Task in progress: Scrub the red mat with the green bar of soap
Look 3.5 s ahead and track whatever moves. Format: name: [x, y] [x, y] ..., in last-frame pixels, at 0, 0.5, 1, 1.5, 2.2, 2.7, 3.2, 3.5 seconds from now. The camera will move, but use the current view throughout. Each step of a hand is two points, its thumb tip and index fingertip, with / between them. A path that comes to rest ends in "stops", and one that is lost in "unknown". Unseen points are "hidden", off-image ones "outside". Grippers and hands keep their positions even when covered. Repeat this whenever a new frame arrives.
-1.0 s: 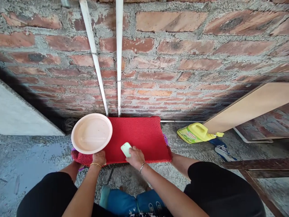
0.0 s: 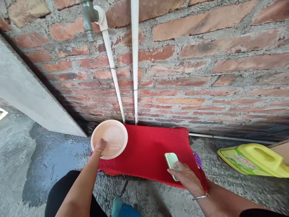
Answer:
pale green bar of soap: [173, 164] [179, 167] [180, 167] [139, 152] [144, 162] [199, 178] [150, 178] [191, 181]
left hand: [110, 140]/[108, 143] [161, 133]/[156, 142] [156, 138]/[151, 144] [129, 171]/[126, 157] [121, 165]/[115, 162] [123, 168]/[117, 161] unknown
right hand: [170, 168]/[173, 169] [175, 172]/[178, 172] [178, 173]/[181, 171] [139, 160]/[140, 154] [145, 170]/[148, 166] [188, 180]/[194, 180] [154, 190]/[153, 182] [191, 192]/[192, 186]

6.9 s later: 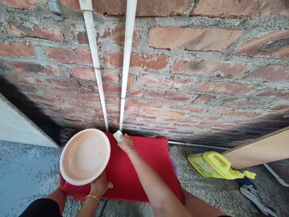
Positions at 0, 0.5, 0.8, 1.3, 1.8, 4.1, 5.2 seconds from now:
pale green bar of soap: [118, 137] [121, 140] [123, 143] [136, 144] [158, 149] hidden [167, 165]

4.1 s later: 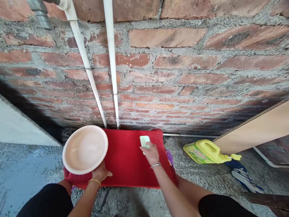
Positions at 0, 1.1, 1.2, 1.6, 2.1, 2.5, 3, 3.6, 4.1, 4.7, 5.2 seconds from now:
pale green bar of soap: hidden [160, 153] [141, 152] [118, 155] [167, 158] [132, 180] [128, 152] [125, 137] [114, 150] [111, 161] [125, 168]
left hand: [110, 175]/[104, 163] [110, 175]/[103, 163] [109, 176]/[103, 162] [108, 175]/[103, 162] [110, 175]/[105, 164] [133, 192]/[131, 166] [128, 159]/[122, 150] [129, 142]/[122, 140] [118, 152]/[109, 151] [115, 165]/[107, 161] [126, 178]/[118, 168]

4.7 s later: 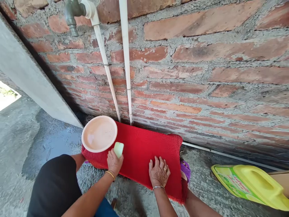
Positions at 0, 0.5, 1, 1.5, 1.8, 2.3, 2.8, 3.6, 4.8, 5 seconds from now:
pale green bar of soap: [118, 150] [130, 161] [135, 167] [130, 148] [146, 147] [166, 151] [150, 134] [135, 132] [131, 129] [130, 129]
left hand: [121, 155]/[115, 149] [129, 170]/[123, 158] [134, 175]/[128, 164] [133, 154]/[126, 148] [146, 153]/[141, 145] [163, 155]/[156, 146] [154, 140]/[147, 135] [139, 137]/[132, 134] [135, 134]/[129, 132] [135, 133]/[128, 131]
right hand: [152, 161]/[154, 156] [152, 161]/[154, 156] [156, 164]/[156, 160] [162, 167]/[164, 163] stops

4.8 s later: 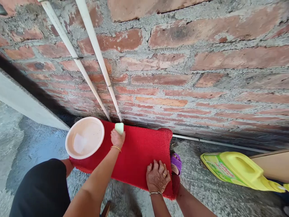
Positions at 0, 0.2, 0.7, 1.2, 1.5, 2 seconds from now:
pale green bar of soap: [119, 128] [119, 129] [138, 138] [161, 152] [146, 137] [131, 140]
left hand: [124, 133]/[117, 131] [123, 131]/[117, 130] [142, 145]/[134, 139] [160, 158]/[152, 147] [150, 143]/[141, 136] [134, 145]/[127, 140]

